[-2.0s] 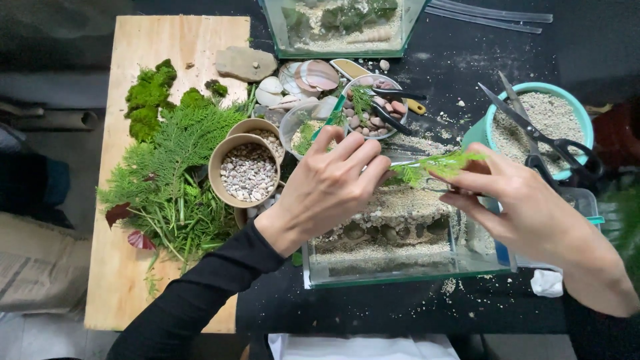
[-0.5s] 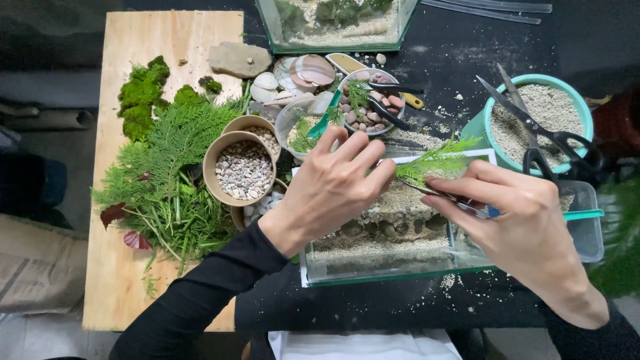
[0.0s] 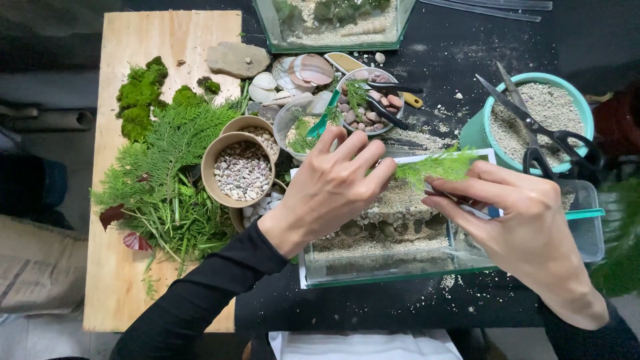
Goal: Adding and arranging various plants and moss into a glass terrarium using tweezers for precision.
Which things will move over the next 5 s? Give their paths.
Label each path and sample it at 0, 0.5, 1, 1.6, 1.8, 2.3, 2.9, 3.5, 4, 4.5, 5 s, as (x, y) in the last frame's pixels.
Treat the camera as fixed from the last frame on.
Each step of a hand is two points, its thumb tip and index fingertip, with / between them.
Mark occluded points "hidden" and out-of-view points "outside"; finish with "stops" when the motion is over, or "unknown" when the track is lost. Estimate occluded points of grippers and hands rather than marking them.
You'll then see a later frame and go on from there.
light green conifer sprig: (437, 167) (444, 172) (441, 172) (437, 165) (437, 167) (443, 167) (446, 168) (432, 136) (373, 147) (364, 149) (359, 143)
curved metal tweezers: (455, 199) (459, 201) (455, 205) (450, 210) (452, 209) (453, 200) (467, 188) (466, 136) (421, 140) (430, 166) (421, 156)
left hand: (380, 160)/(374, 170) (391, 165)/(375, 171) (393, 167)/(377, 171) (390, 162)/(378, 170) (391, 163)/(378, 170) (401, 168)/(380, 167) (385, 158)/(380, 160) (387, 164)/(374, 163) (372, 160)/(362, 157) (366, 152)/(359, 148) (358, 143)/(350, 139)
right hand: (428, 206)/(428, 180) (431, 204)/(430, 185) (432, 210)/(435, 189) (428, 214)/(434, 198) (428, 207)/(431, 196) (429, 200)/(429, 183) (435, 188)/(449, 183) (420, 164)/(417, 130) (383, 153)/(392, 152) (422, 176)/(418, 157) (399, 159)/(392, 138)

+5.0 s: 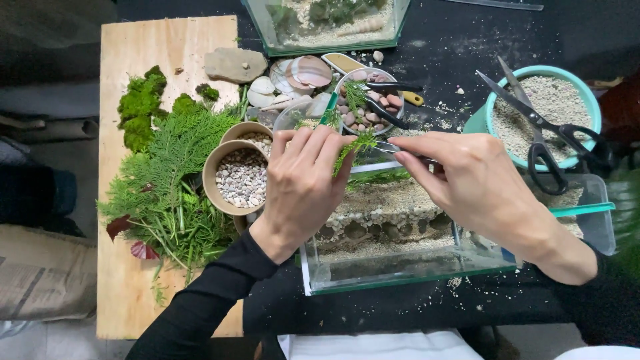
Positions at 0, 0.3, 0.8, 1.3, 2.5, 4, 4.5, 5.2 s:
light green conifer sprig: (358, 147) (356, 145) (353, 142) (354, 142) (355, 142) (352, 139) stops
right hand: (400, 161)/(392, 140) (397, 160)/(391, 141) (406, 164)/(399, 144) (393, 162)/(386, 143) (391, 161)/(384, 142) (409, 154)/(408, 144) (391, 169)/(383, 154) (393, 160)/(386, 151)

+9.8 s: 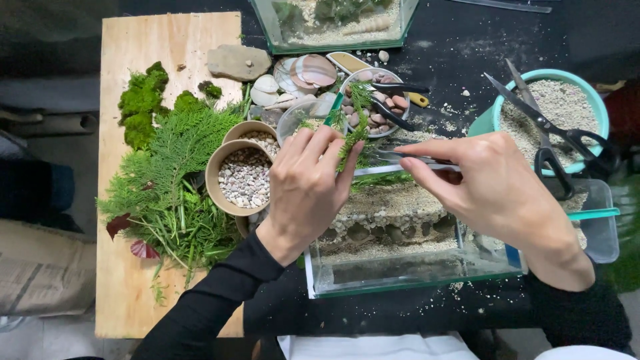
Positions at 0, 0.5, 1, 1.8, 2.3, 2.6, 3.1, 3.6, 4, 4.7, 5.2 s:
light green conifer sprig: (355, 138) (357, 138) (361, 138) (363, 138) (365, 138) (366, 138) (375, 144) (368, 137) (370, 141) (486, 182) (474, 169)
curved metal tweezers: (428, 162) (426, 160) (441, 150) (443, 152) (443, 140) (440, 147) (428, 151) (408, 167) (399, 168) (485, 219) (470, 198)
left hand: (363, 146)/(343, 151) (364, 148)/(344, 153) (363, 146)/(347, 149) (365, 147)/(350, 147) (366, 149)/(351, 147) (366, 149)/(350, 147) (366, 152)/(353, 145) (367, 149)/(347, 155) (373, 157)/(353, 150) (397, 175)/(380, 142) (425, 206)/(414, 205)
right hand: (405, 168)/(395, 151) (400, 160)/(393, 150) (430, 156)/(428, 135) (448, 161)/(443, 144) (453, 145)/(435, 132) (439, 156)/(434, 136) (407, 157)/(409, 139) (397, 170)/(400, 155) (397, 171)/(403, 163) (474, 218)/(484, 218) (465, 201)/(475, 204)

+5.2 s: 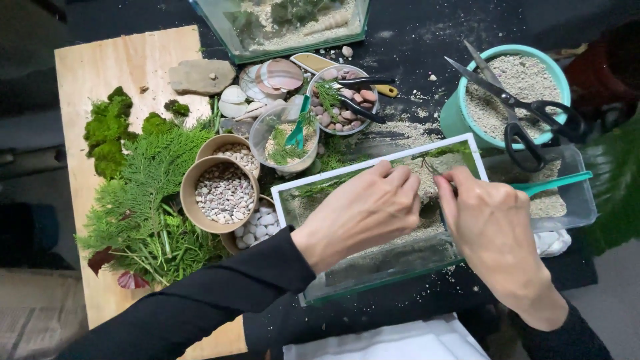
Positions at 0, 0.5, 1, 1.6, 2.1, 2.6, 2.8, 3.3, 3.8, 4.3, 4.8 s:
light green conifer sprig: (445, 152) (446, 154) (441, 154) (440, 157) (438, 158) (428, 163) (429, 163) (428, 162) (428, 159) stops
curved metal tweezers: (445, 181) (440, 175) (438, 173) (436, 172) (438, 170) (446, 177) (445, 174) (440, 172) (440, 163) (442, 161) (443, 167)
left hand: (402, 195)/(392, 195) (417, 221)/(402, 244) (392, 213)/(413, 162) (399, 213)/(390, 183) (391, 210)/(381, 184) (386, 200)/(414, 157) (387, 201)/(413, 158) (392, 196)/(415, 161) (388, 200)/(416, 157) (390, 200)/(417, 158) (396, 193)/(417, 155)
right hand: (441, 184)/(451, 186) (436, 182)/(450, 187) (433, 177)/(449, 183) (434, 176)/(449, 180) (440, 175)/(453, 181) (441, 182)/(459, 188) (439, 178)/(455, 180) (434, 175)/(454, 183) (438, 166)/(455, 179) (443, 163)/(460, 179) (441, 174)/(460, 187)

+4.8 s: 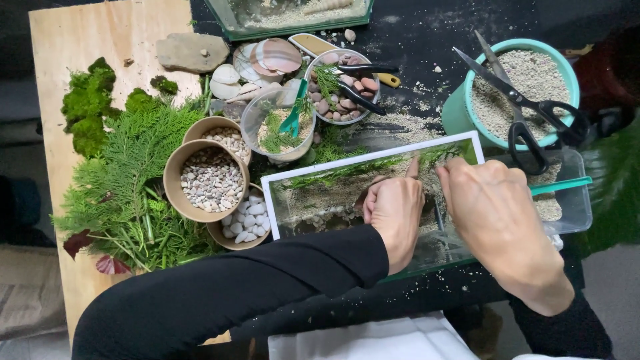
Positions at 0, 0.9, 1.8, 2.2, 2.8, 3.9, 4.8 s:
curved metal tweezers: (443, 164) (441, 170) hidden hidden hidden (471, 173) (463, 179)
left hand: (393, 188)/(417, 150) (396, 190)/(374, 205) (384, 191)/(417, 155) (393, 193)/(415, 157) (380, 188)/(414, 153) (385, 187)/(410, 154) (391, 189)/(415, 152)
right hand: (441, 171)/(459, 185) (441, 176)/(456, 187) (462, 175)/(452, 182) (464, 179)/(449, 181) (465, 181)/(451, 185) (462, 178)/(471, 170) (455, 188)/(466, 179)

